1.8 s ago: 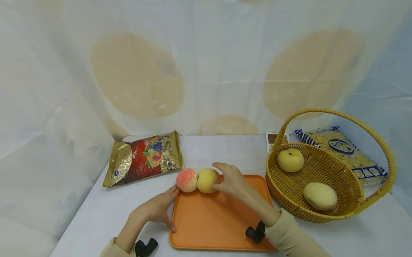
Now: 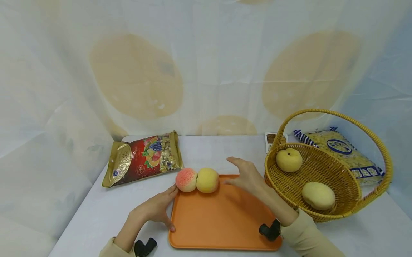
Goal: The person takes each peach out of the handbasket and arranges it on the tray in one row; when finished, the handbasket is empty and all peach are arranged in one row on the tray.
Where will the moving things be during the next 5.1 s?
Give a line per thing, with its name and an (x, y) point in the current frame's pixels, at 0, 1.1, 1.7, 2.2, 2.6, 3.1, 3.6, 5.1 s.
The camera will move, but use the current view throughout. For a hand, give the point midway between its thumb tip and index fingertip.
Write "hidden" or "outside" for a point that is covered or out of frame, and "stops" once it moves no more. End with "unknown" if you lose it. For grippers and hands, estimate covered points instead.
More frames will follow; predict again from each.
right hand: (226, 170) (236, 165) (239, 163) (243, 162) (245, 161) (251, 160) (257, 158) (278, 153)

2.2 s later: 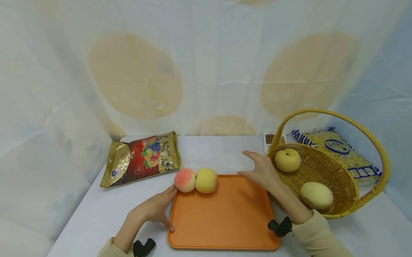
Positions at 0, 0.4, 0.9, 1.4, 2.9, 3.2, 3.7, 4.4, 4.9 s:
right hand: (241, 162) (244, 161) (250, 160) (256, 158) (276, 153) (280, 154) (284, 155) (288, 158) (287, 158)

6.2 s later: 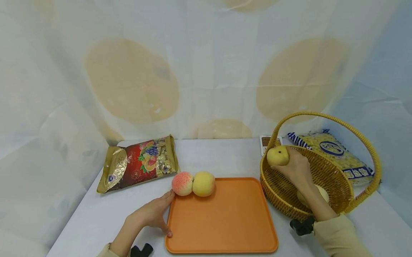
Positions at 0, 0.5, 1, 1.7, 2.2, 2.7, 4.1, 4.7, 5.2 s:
yellow peach with dark stem: (279, 157) (275, 155) (272, 154) (256, 157) (245, 164) (234, 170) (227, 181) stops
right hand: (279, 157) (276, 155) (272, 153) (257, 156) (246, 163) (235, 169) (227, 181) stops

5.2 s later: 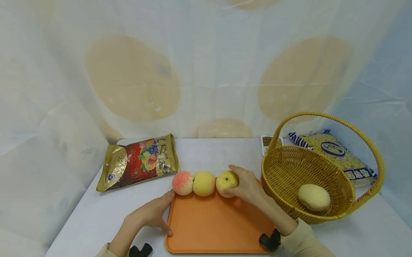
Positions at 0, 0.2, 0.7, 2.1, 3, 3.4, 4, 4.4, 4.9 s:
right hand: (226, 178) (226, 178) (229, 176) (241, 171) (252, 170) (258, 169) (268, 171) (275, 172) (285, 174)

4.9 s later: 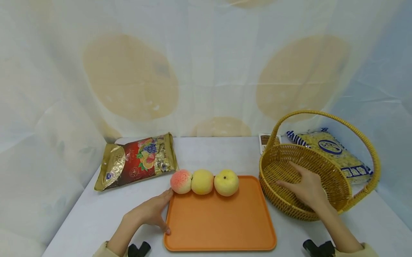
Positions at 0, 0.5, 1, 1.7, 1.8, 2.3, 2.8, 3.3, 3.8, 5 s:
pale cream oval peach: (311, 195) (311, 195) (311, 195) (311, 195) (311, 195) (312, 195) (301, 181) (291, 175) (280, 172) hidden
right hand: (283, 172) (291, 175) (300, 180) (305, 185) (305, 186) (306, 188) (295, 175) (286, 170) (276, 167) unknown

